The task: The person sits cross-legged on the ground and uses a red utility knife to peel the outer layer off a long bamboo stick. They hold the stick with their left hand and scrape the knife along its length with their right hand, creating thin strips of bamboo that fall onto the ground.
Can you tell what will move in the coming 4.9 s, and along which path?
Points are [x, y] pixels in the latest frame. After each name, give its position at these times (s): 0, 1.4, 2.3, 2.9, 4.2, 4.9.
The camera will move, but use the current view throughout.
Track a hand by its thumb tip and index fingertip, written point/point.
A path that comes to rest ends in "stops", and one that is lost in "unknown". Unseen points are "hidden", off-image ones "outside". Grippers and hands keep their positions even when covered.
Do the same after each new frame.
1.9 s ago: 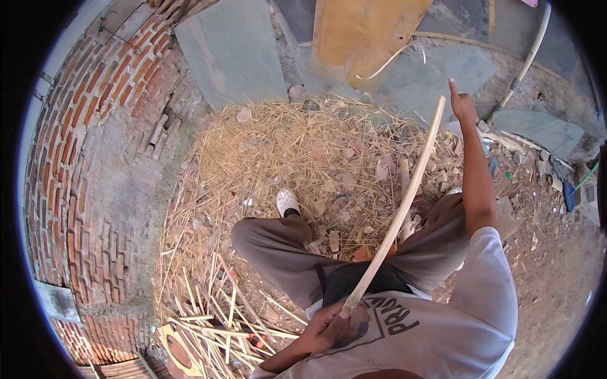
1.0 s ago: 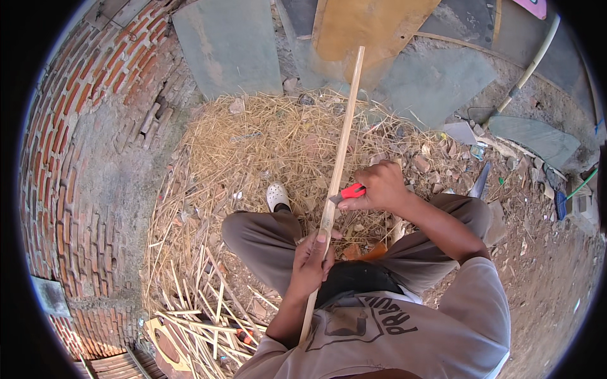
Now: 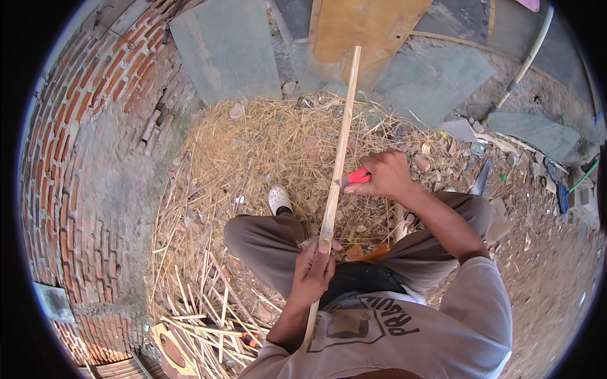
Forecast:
long bamboo stick: [335, 189] [323, 200] [338, 197] [363, 208] [348, 200] [355, 212]
red utility knife: [358, 177] hidden [355, 184] [396, 115] [375, 143] [366, 169]
left hand: [322, 244]/[340, 245] [313, 278]/[322, 280] [338, 246]/[336, 241] [346, 282]/[347, 274] [344, 254]/[348, 249] [334, 295]/[339, 293]
right hand: [345, 198]/[373, 179] [419, 92]/[433, 114] [345, 198]/[374, 183] [388, 113]/[408, 122] [360, 152]/[384, 146] [444, 77]/[453, 103]

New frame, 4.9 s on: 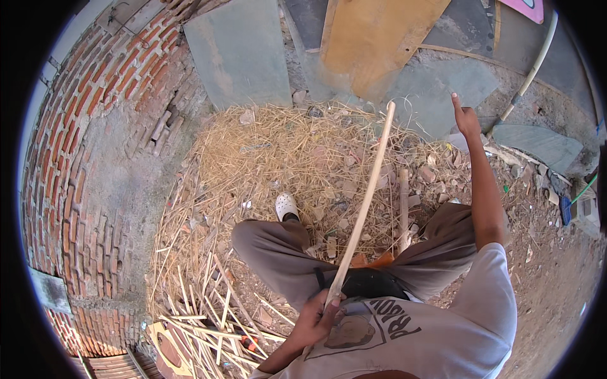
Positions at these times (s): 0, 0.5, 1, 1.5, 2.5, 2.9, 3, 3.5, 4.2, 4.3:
long bamboo stick: [361, 218] [352, 197] [352, 192] [386, 211] [345, 196] [347, 194] [348, 197] [363, 203] [344, 207] [347, 205]
red utility knife: [372, 177] [365, 197] [372, 176] [427, 111] [359, 198] [362, 197] [364, 188] [387, 152] [370, 194] [366, 203]
left hand: [338, 298]/[343, 296] [343, 249]/[347, 236] [344, 254]/[341, 236] [347, 301]/[348, 284] [344, 244]/[342, 228] [344, 250]/[336, 232] [345, 250]/[337, 232] [347, 279]/[345, 258] [333, 260]/[340, 249] [336, 257]/[342, 246]
right hand: [448, 90]/[456, 116] [355, 211]/[381, 196] [359, 189]/[386, 177] [413, 108]/[429, 123] [350, 211]/[378, 195] [350, 212]/[377, 196] [353, 203]/[380, 189] [376, 159]/[399, 156] [361, 200]/[384, 190] [358, 207]/[382, 195]

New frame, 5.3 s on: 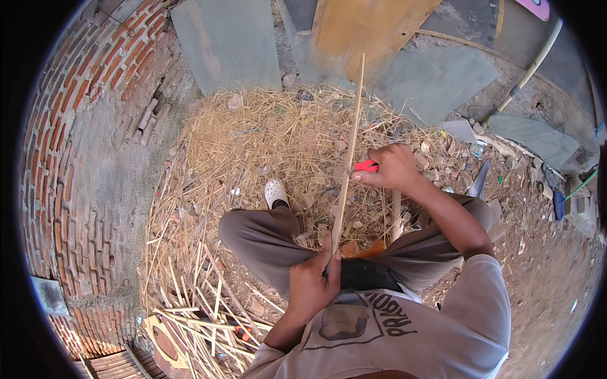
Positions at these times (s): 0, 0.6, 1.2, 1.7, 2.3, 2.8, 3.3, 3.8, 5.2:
long bamboo stick: [344, 186] [376, 188] [345, 186] [344, 181] [367, 188] [388, 202] [373, 194] [385, 202] [366, 194]
red utility knife: [365, 167] [408, 106] [377, 159] [368, 157] [395, 117] [431, 92] [415, 111] hidden [397, 119]
left hand: [336, 258]/[329, 234] [348, 286]/[344, 261] [336, 256]/[333, 238] [336, 251]/[331, 229] [341, 279]/[340, 258] [336, 307]/[339, 288] [334, 294]/[334, 273] [337, 309]/[337, 299] [343, 282]/[343, 260]
right hand: [353, 181]/[380, 168] [397, 105]/[416, 114] [366, 164]/[389, 164] [356, 176]/[384, 161] [380, 119]/[402, 126] [426, 85]/[436, 104] [399, 106]/[415, 123] [428, 91]/[439, 114] [377, 127]/[398, 136]

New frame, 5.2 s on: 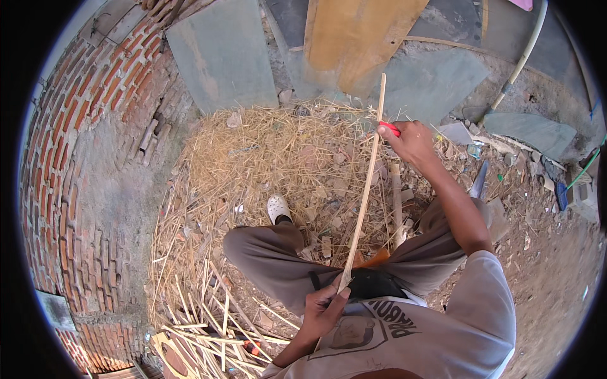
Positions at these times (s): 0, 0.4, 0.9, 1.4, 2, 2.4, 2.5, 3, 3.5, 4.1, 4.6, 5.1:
long bamboo stick: [363, 205] [338, 203] [353, 202] [389, 210] [338, 196] [341, 194] [342, 193] [348, 202] [368, 205] [383, 210] [335, 205] [345, 200]
red utility knife: [390, 129] [354, 194] [379, 132] [371, 154] [359, 185] [361, 179] [362, 177] [366, 181] [401, 116] [389, 144] [376, 170] [358, 199]
left hand: [346, 291]/[345, 270] [331, 273]/[335, 258] [339, 287]/[341, 266] [343, 316]/[349, 296] [332, 261]/[328, 244] [336, 262]/[332, 245] [338, 263]/[332, 244] [340, 286]/[334, 265] [344, 303]/[340, 281] [344, 315]/[344, 299] [326, 255]/[338, 245] [341, 252]/[348, 250]
right hand: [370, 139]/[392, 146] [343, 215]/[369, 194] [368, 136]/[392, 137] [441, 81]/[447, 106] [346, 207]/[374, 189] [349, 197]/[378, 179] [350, 195]/[378, 176] [357, 181]/[381, 174] [386, 120]/[404, 125] [420, 100]/[435, 118] [367, 184]/[385, 172] [351, 209]/[378, 191]

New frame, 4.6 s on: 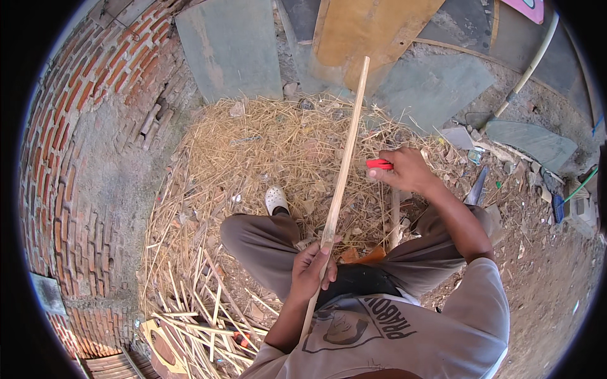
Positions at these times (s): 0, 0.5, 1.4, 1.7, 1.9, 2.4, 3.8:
long bamboo stick: [337, 197] [347, 192] [359, 200] [371, 205] [370, 210] [350, 206] [341, 193]
red utility knife: [379, 165] [360, 193] [386, 141] [410, 111] [411, 108] [397, 127] [358, 179]
left hand: [325, 246]/[337, 237] [341, 244]/[348, 243] [345, 277]/[349, 261] [346, 297]/[348, 280] [344, 301]/[348, 285] [328, 281]/[341, 273] [341, 229]/[349, 232]
right hand: [370, 178]/[388, 168] [352, 202]/[380, 186] [374, 146]/[398, 146] [398, 110]/[416, 121] [403, 104]/[421, 118] [398, 118]/[405, 143] [349, 188]/[375, 174]

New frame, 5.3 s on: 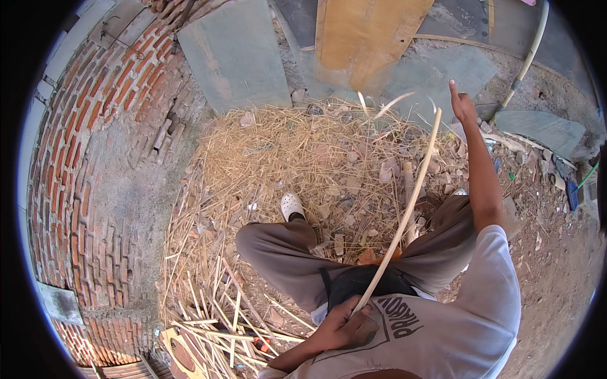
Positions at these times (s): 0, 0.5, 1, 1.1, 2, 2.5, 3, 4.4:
long bamboo stick: [408, 214] [347, 200] [353, 199] [351, 198] [359, 202] [381, 204] [350, 194] [339, 201]
red utility knife: hidden [367, 207] [366, 199] [365, 185] [381, 142] [373, 170] [364, 202] [357, 187]
left hand: [365, 307]/[370, 306] [343, 252]/[354, 250] [352, 252]/[356, 246] [353, 253]/[358, 248] [356, 268]/[356, 260] [354, 295]/[358, 290] [348, 247]/[356, 239] [343, 247]/[343, 239]
right hand: [446, 81]/[451, 104] [358, 219]/[383, 200] [356, 218]/[381, 193] [358, 191]/[385, 175] [369, 149]/[394, 143] [431, 83]/[441, 104] [356, 213]/[382, 192] [347, 201]/[375, 181]

